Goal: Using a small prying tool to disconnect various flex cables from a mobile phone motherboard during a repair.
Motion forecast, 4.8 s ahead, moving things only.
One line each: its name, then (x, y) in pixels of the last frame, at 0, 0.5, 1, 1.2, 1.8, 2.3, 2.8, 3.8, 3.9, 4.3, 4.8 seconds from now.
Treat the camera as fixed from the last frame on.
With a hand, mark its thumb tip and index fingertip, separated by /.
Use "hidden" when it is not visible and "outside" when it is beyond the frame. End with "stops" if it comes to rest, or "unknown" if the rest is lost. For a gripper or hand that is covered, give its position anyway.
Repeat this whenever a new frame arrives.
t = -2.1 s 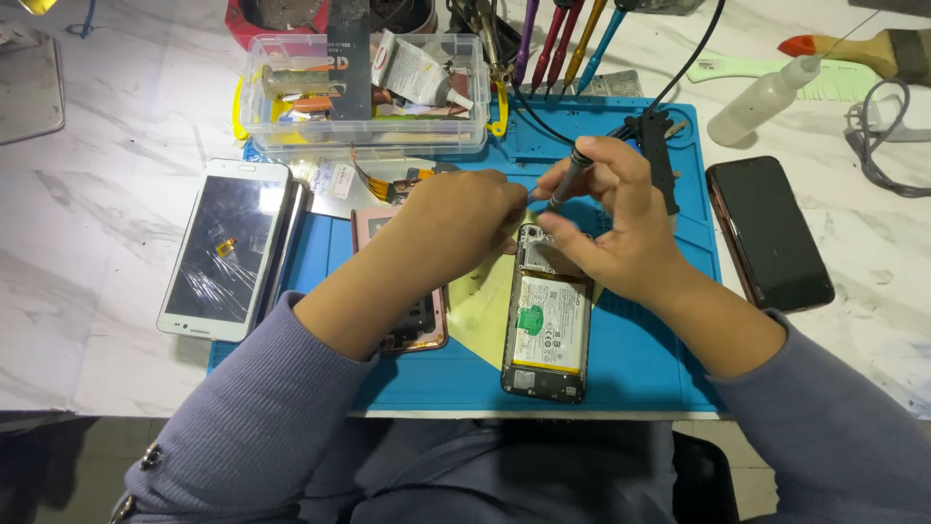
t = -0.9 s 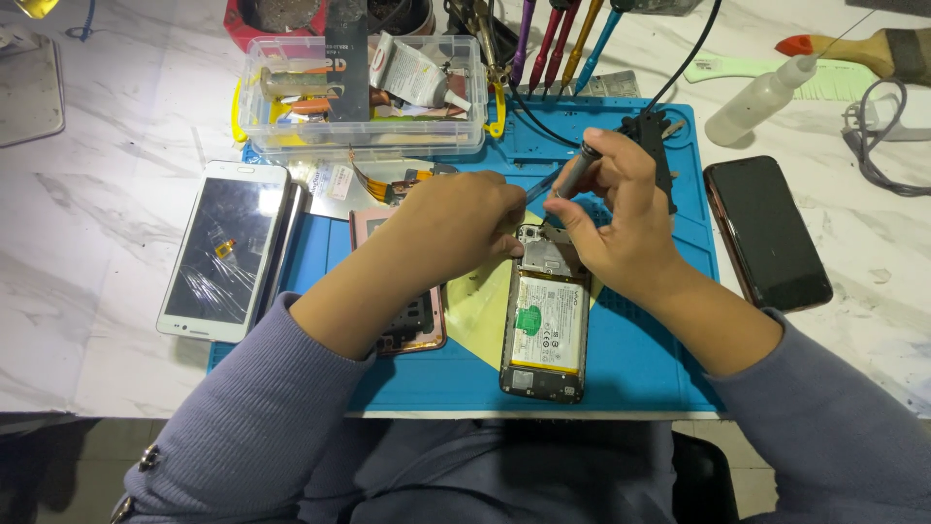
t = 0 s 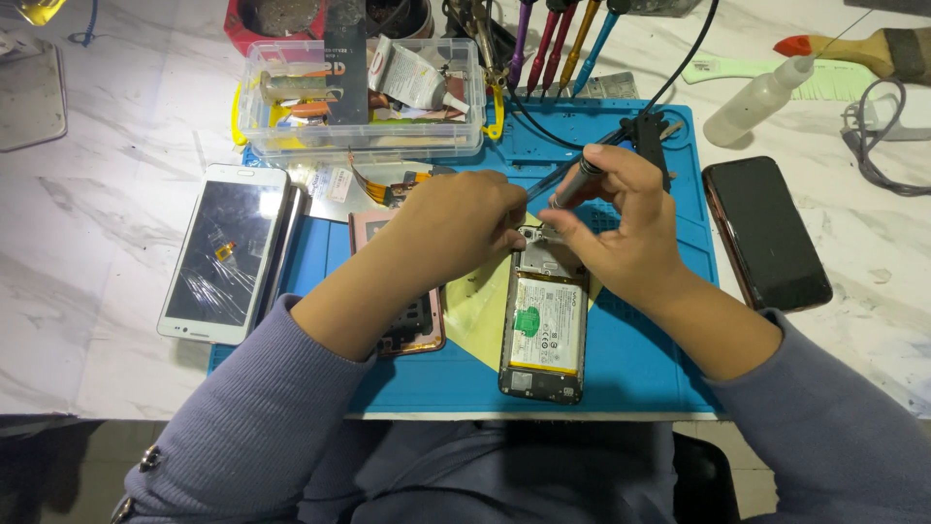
left hand: (518, 242)/(510, 222) (515, 241)/(508, 223) (518, 241)/(510, 222) (515, 242)/(511, 221) (531, 224)/(530, 210) (551, 229)/(542, 200) (555, 230)/(547, 202) (556, 211)/(571, 198) (560, 221)/(558, 194) (548, 221)/(568, 185) (553, 225)/(559, 191)
right hand: (553, 211)/(593, 143) (555, 200)/(596, 133) (561, 190)/(606, 123) (555, 201)/(582, 137) (545, 210)/(565, 153) (559, 219)/(569, 165) (553, 203)/(586, 149) (566, 199)/(574, 151) (565, 207)/(571, 155) (567, 215)/(568, 165) (567, 215)/(564, 169)

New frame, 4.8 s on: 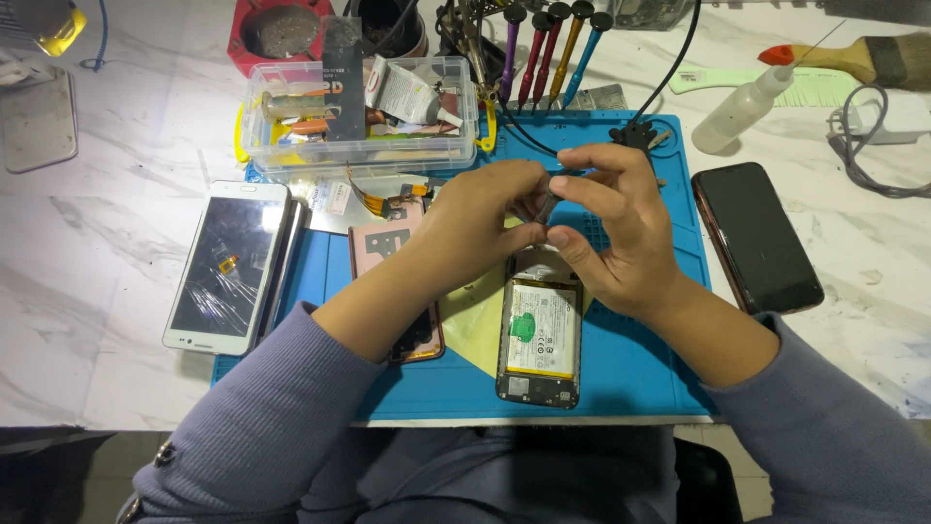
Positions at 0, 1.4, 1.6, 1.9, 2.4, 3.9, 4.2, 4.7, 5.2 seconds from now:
gray precision screwdriver: (547, 207) (547, 206) (545, 208) (553, 205) (551, 207) (559, 199) (586, 194) stops
left hand: (545, 232)/(549, 199) (540, 229)/(556, 193) (545, 231)/(546, 202) (552, 229)/(575, 207) (532, 229)/(558, 206) (549, 235)/(551, 210) (537, 241)/(537, 226) (517, 240)/(524, 236) (511, 237)/(522, 232)
right hand: (555, 221)/(551, 177) (556, 222)/(555, 176) (552, 224)/(547, 182) (553, 216)/(555, 180) (560, 214)/(558, 175) (548, 220)/(576, 168) (574, 200)/(602, 157) stops

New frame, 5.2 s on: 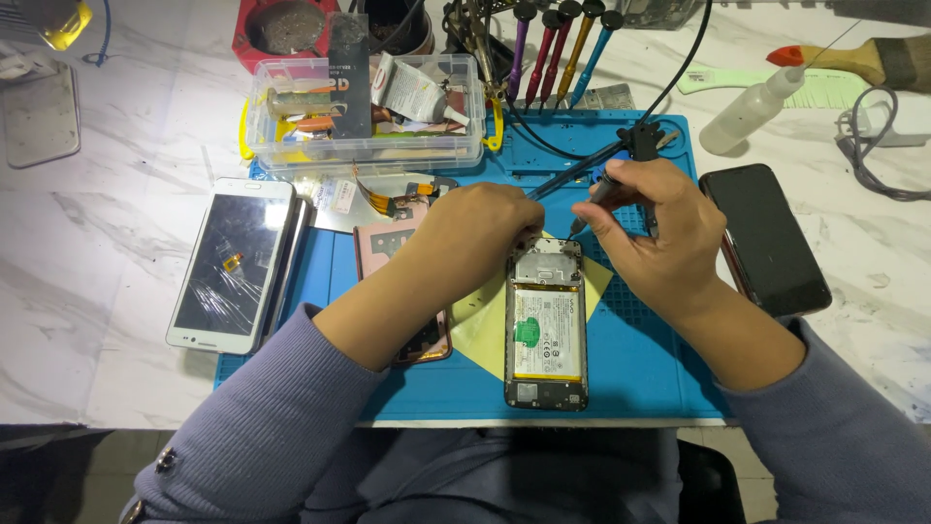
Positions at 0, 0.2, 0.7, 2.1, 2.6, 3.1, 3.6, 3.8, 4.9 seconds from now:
gray precision screwdriver: (594, 201) (593, 201) (591, 197) (601, 190) (604, 190) (609, 189) (617, 185) (624, 230) (616, 256)
left hand: (517, 237)/(528, 232) (514, 234)/(528, 232) (523, 238)/(528, 235) (518, 231)/(533, 224) (518, 235)/(532, 228) (521, 234)/(531, 229) (524, 245)/(529, 232) (568, 314)/(570, 245) (558, 285)/(558, 251)
right hand: (583, 201)/(614, 161) (583, 200)/(615, 160) (575, 211)/(603, 162) (577, 221)/(622, 145) (587, 218)/(633, 152) (589, 210)/(637, 144) (593, 208)/(647, 139) (598, 251)/(651, 178) (596, 269)/(637, 220)

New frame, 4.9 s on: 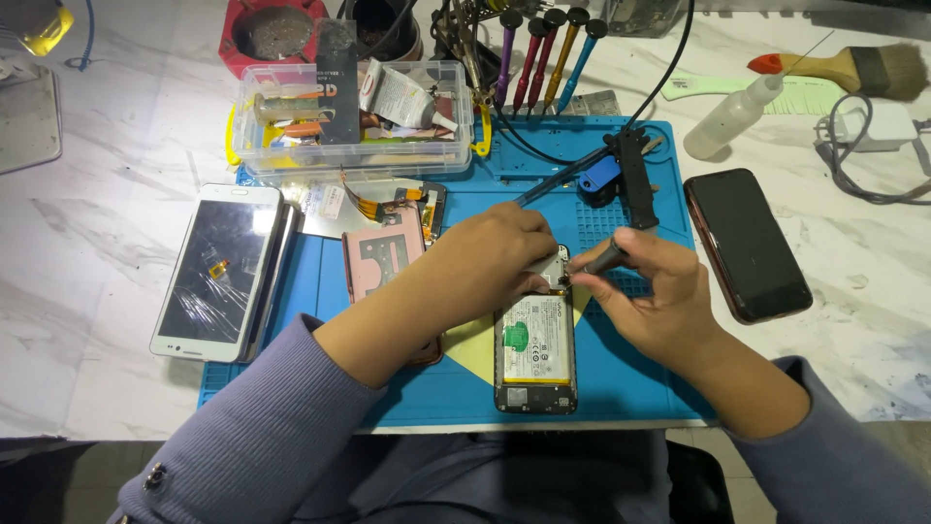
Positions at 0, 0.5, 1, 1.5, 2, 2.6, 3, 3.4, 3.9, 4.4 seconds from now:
gray precision screwdriver: (602, 261) (591, 278) (593, 267) (597, 267) (595, 268) (595, 267) (608, 269) stops
left hand: (546, 289)/(545, 256) (580, 279)/(593, 267) (586, 278)/(604, 272) (586, 274)/(595, 273) (597, 286)/(598, 260) (582, 280)/(605, 261) (594, 273)/(615, 269) (604, 276)/(617, 273) (599, 290)/(605, 279) (600, 291)/(594, 269)
right hand: (583, 273)/(621, 225) (577, 285)/(597, 261) (597, 271)/(606, 246) (614, 268)/(610, 250) (605, 269)/(604, 250) (603, 271)/(604, 247) (603, 276)/(621, 252) (614, 266)/(624, 258) (601, 269)/(613, 260) (591, 270)/(613, 251)

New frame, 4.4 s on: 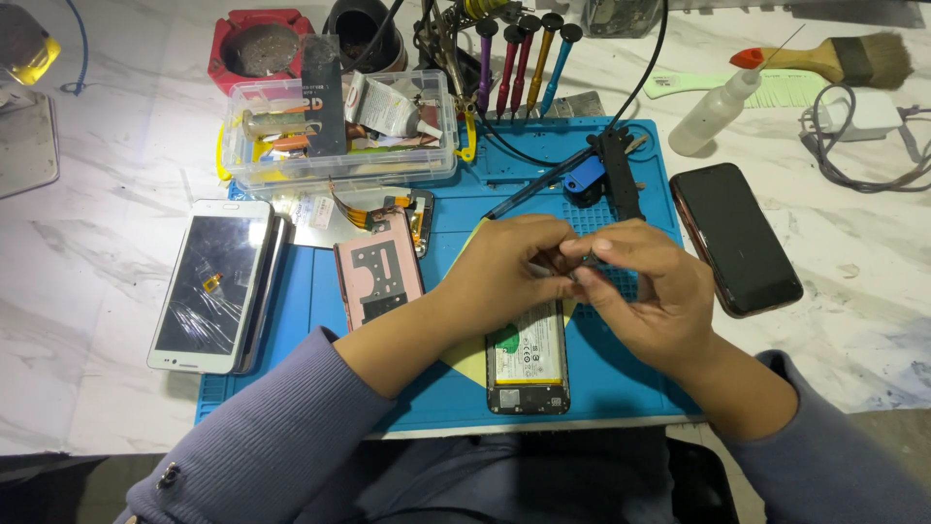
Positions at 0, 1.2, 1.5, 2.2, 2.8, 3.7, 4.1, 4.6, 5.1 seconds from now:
opened phone with exposed battery: (527, 330) (527, 330) (527, 330) (527, 330) (527, 330) (527, 330) (527, 330) (526, 329) (517, 310)
left hand: (583, 289)/(575, 268) (583, 280)/(582, 267) (579, 294)/(576, 285) (575, 278)/(581, 273) (526, 291)/(530, 255) (510, 301)/(517, 260) (512, 322)/(516, 252) (477, 339)/(520, 249) (529, 270)/(535, 199)
right hand: (571, 269)/(589, 250) (584, 259)/(594, 241) (574, 274)/(597, 252) (578, 266)/(590, 251) (560, 271)/(605, 214) (567, 277)/(600, 222) (570, 280)/(613, 232) (573, 269)/(564, 219) (581, 261)/(575, 209)

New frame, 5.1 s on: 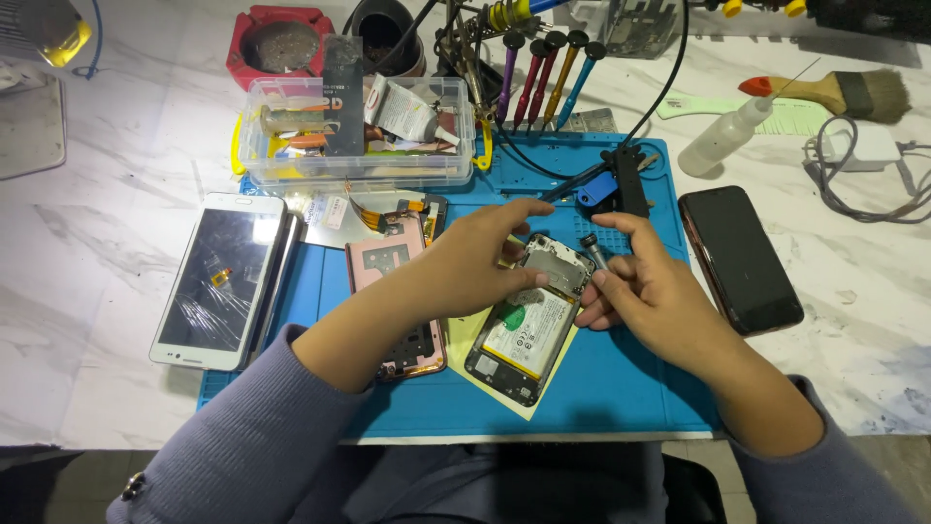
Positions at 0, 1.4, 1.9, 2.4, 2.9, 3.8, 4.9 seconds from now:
opened phone with exposed battery: (529, 320) (528, 233) (507, 216) (498, 204) (494, 199) (504, 162) (460, 186)
gray precision screwdriver: (598, 259) (626, 216) (623, 223) (621, 202) (615, 203) (573, 161) (531, 171)
left hand: (546, 282)/(553, 211) (499, 180)/(575, 181) (455, 155)/(578, 158) (430, 143)/(562, 142) (426, 140)/(561, 136) (492, 213)/(525, 96) (445, 134)/(499, 142)
right hand: (597, 275)/(591, 223) (638, 235)/(623, 198) (647, 246)/(636, 204) (669, 248)/(647, 176) (653, 241)/(631, 191) (590, 144)/(560, 199) (554, 167)/(555, 183)

